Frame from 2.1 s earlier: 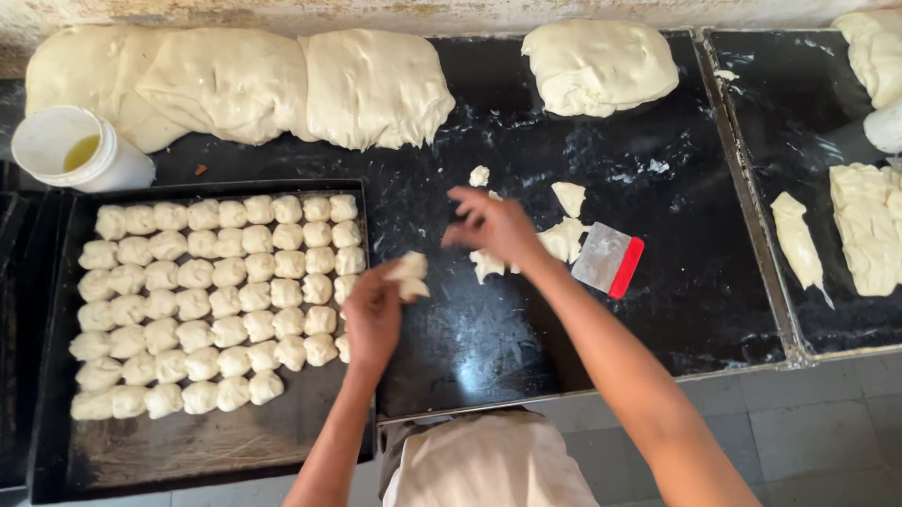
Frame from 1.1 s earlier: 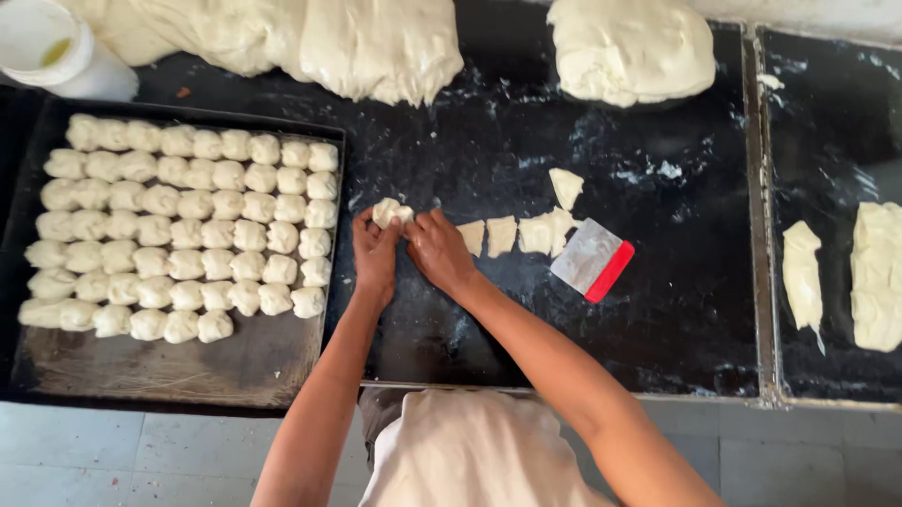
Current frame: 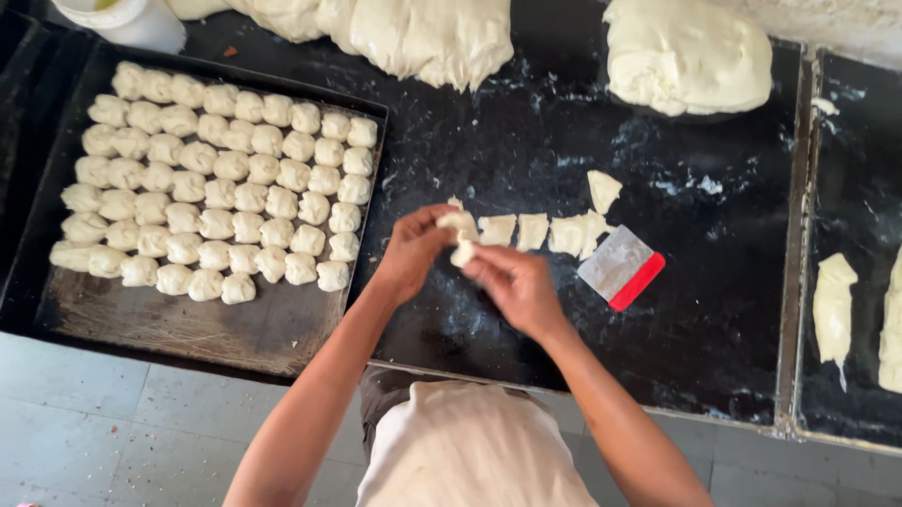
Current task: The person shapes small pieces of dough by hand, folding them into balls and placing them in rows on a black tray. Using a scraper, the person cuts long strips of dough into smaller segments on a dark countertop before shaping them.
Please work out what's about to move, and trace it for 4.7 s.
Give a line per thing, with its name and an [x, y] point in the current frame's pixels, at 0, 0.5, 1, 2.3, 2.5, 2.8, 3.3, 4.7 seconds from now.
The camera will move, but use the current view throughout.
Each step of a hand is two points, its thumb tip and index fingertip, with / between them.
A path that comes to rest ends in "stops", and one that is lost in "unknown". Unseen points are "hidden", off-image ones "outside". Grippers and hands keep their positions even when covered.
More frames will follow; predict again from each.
small dough piece: [458, 228] [419, 232] [387, 275] [241, 288] [249, 296] [267, 301] stops
small dough piece: [496, 228] [496, 228] [496, 228] [496, 228] [496, 228] [496, 228] [461, 246] [376, 211]
tiny dough scrap: [455, 204] [455, 204] [455, 204] [455, 204] [455, 204] [483, 220] hidden hidden
left hand: [450, 227]/[456, 209] [411, 237]/[417, 219] [390, 287]/[379, 263] [226, 314]/[229, 286] [249, 313]/[259, 282] [329, 310]/[321, 258] [456, 248]/[462, 222] [385, 229]/[381, 203]
right hand: [465, 274]/[464, 256] [434, 272]/[427, 245] [400, 270]/[392, 257] [289, 275]/[279, 239] [405, 236]/[406, 208] [483, 228]/[485, 207] [477, 254]/[484, 207] [479, 303]/[484, 283]

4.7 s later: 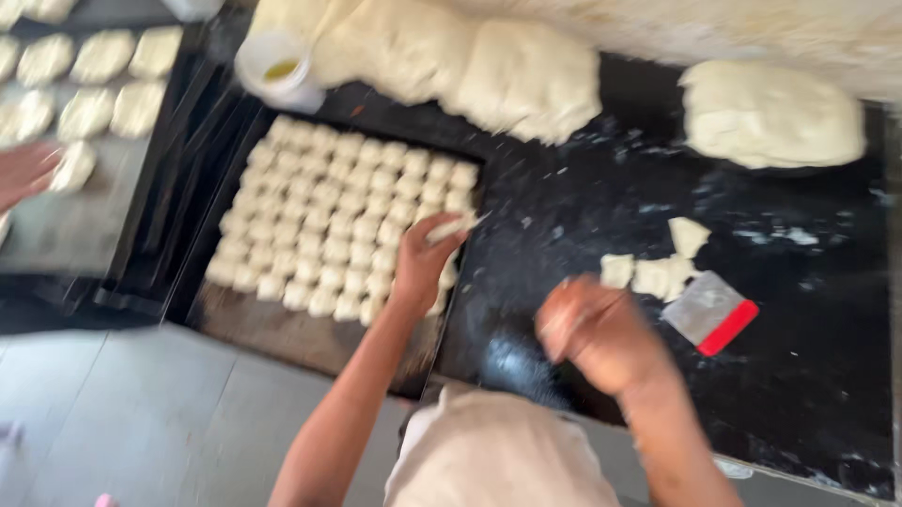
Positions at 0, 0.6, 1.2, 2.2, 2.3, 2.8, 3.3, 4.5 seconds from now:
small dough piece: [451, 228] [457, 236] [465, 279] [418, 293] [424, 300] [425, 317] [461, 271] [420, 309]
tiny dough scrap: hidden [495, 189] [495, 189] [556, 181] [556, 172] stops
left hand: [465, 242]/[462, 220] [439, 256]/[423, 229] [448, 308]/[445, 265] [407, 289]/[415, 270] [412, 290]/[420, 272] [416, 296]/[422, 280] [450, 277]/[444, 252] [379, 306]/[401, 287]
right hand: [559, 309]/[563, 292] [446, 278]/[434, 268] [443, 289]/[432, 259] [549, 204]/[548, 194] [541, 212]/[535, 204] [537, 122]/[532, 110] [466, 258]/[462, 243] [393, 308]/[378, 281]

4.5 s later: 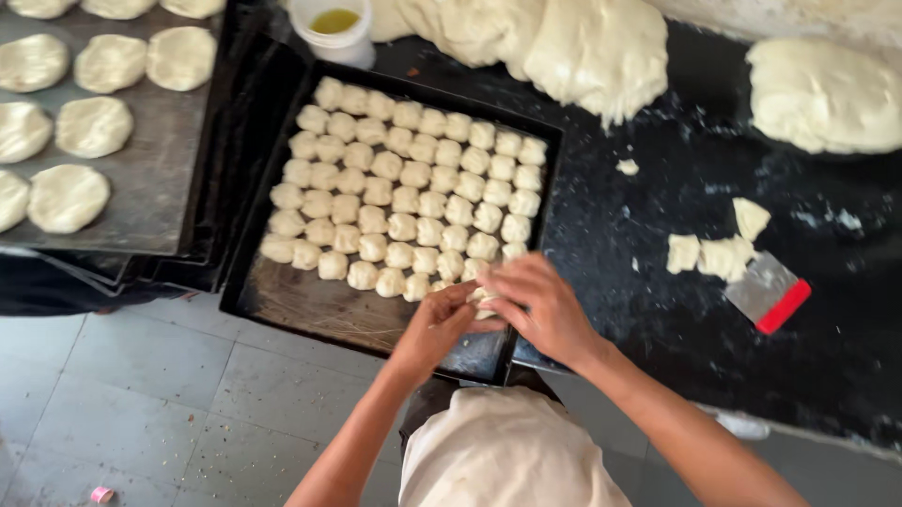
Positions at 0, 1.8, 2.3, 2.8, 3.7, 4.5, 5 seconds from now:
small dough piece: [682, 253] [594, 298] [643, 247] [652, 273] [546, 303] [525, 299] [540, 307]
small dough piece: [716, 258] [716, 258] [716, 258] [716, 258] [716, 258] [716, 258] [683, 248]
left hand: [471, 302]/[490, 282] [594, 307]/[586, 280] [650, 270]/[643, 227] [649, 283]/[652, 263] [528, 315]/[556, 292] [533, 345]/[556, 291] [698, 251]/[704, 222]

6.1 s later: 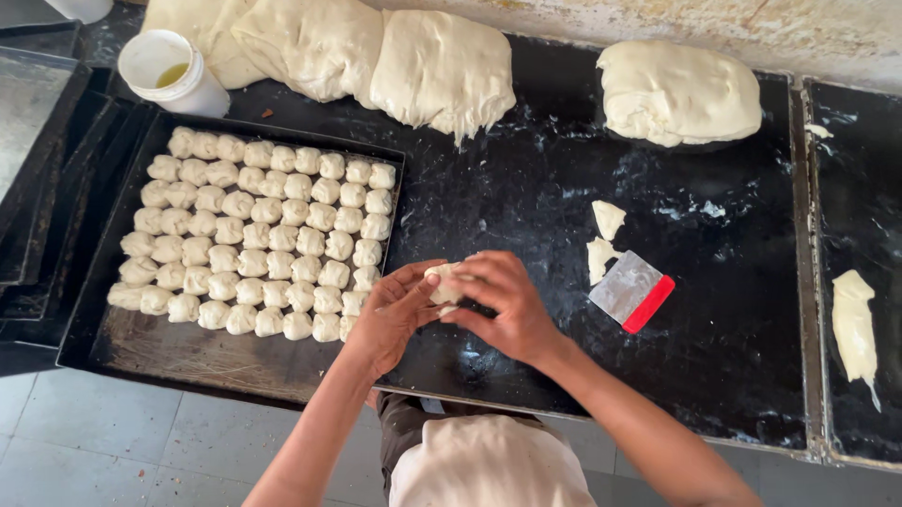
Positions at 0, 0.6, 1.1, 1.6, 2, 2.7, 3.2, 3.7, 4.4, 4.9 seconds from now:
small dough piece: [444, 283] [427, 267] [354, 253] [327, 245] [298, 303] [74, 349] [92, 338] [98, 337] [107, 336] [107, 336]
triangular dough piece: [607, 217] [607, 217] [607, 217] [607, 217] [607, 217] [607, 217] [607, 217] [607, 217] [474, 250] [468, 213]
narrow dough strip: [600, 258] [600, 258] [600, 258] [600, 258] [600, 258] [600, 258] [600, 258] [560, 253] [533, 262] [503, 244]
left hand: [436, 280]/[448, 265] [425, 282]/[424, 247] [343, 257]/[340, 229] [318, 259]/[327, 235] [299, 324]/[302, 286] [75, 396]/[74, 382] [132, 314]/[110, 309] [432, 285]/[440, 260] [475, 251]/[483, 226] [464, 215]/[464, 201]
right hand: [456, 304]/[453, 279] [439, 318]/[437, 295] [453, 110]/[448, 99] [351, 285]/[327, 259] [290, 304]/[288, 272] [62, 320]/[74, 299] [487, 286]/[495, 272] [571, 243]/[588, 205] [526, 243]/[519, 218] [477, 238]/[477, 233]

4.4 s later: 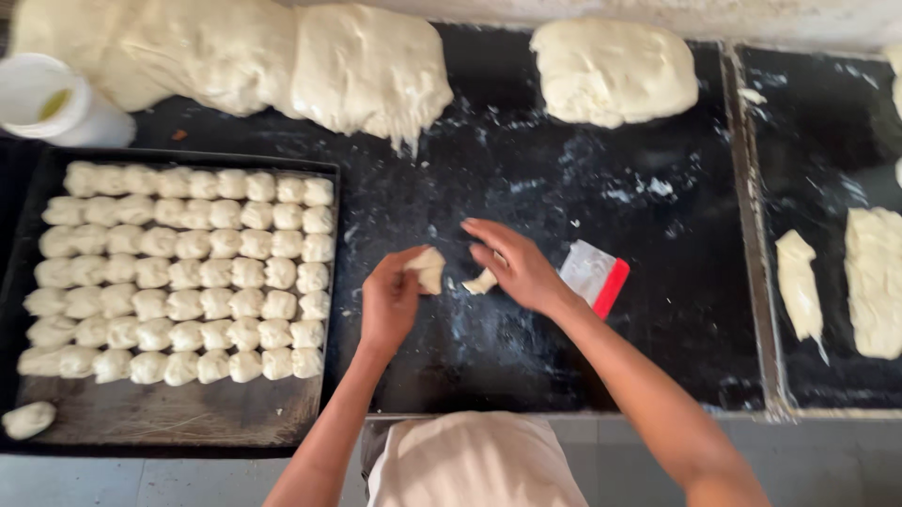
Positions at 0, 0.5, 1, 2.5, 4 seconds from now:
triangular dough piece: [427, 268] [418, 228] [465, 288] [347, 322] hidden
narrow dough strip: [483, 279] [452, 263] [423, 249] [423, 249] [486, 236]
left hand: [423, 277]/[429, 249] [411, 236]/[410, 221] [447, 315]/[440, 256] [308, 360]/[316, 311] [348, 304]/[347, 276]
right hand: [474, 262]/[464, 237] [426, 259]/[425, 254] [469, 292]/[465, 259] [307, 346]/[289, 297] [494, 226]/[488, 219]

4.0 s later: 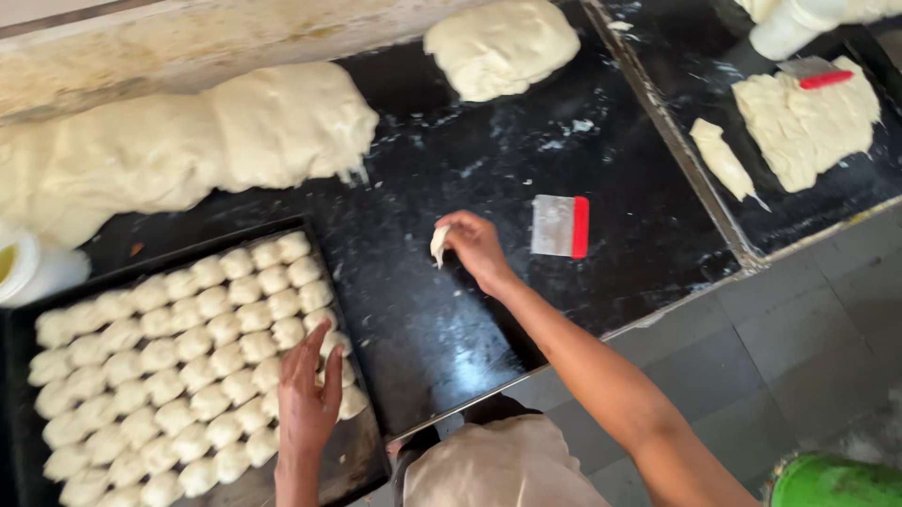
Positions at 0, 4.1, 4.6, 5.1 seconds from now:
large dough slab: [293, 124] [293, 124] [336, 158] [347, 213]
right hand: [444, 231]/[436, 226] [441, 185]/[443, 147] [367, 142]/[359, 128] [365, 136]/[354, 123]

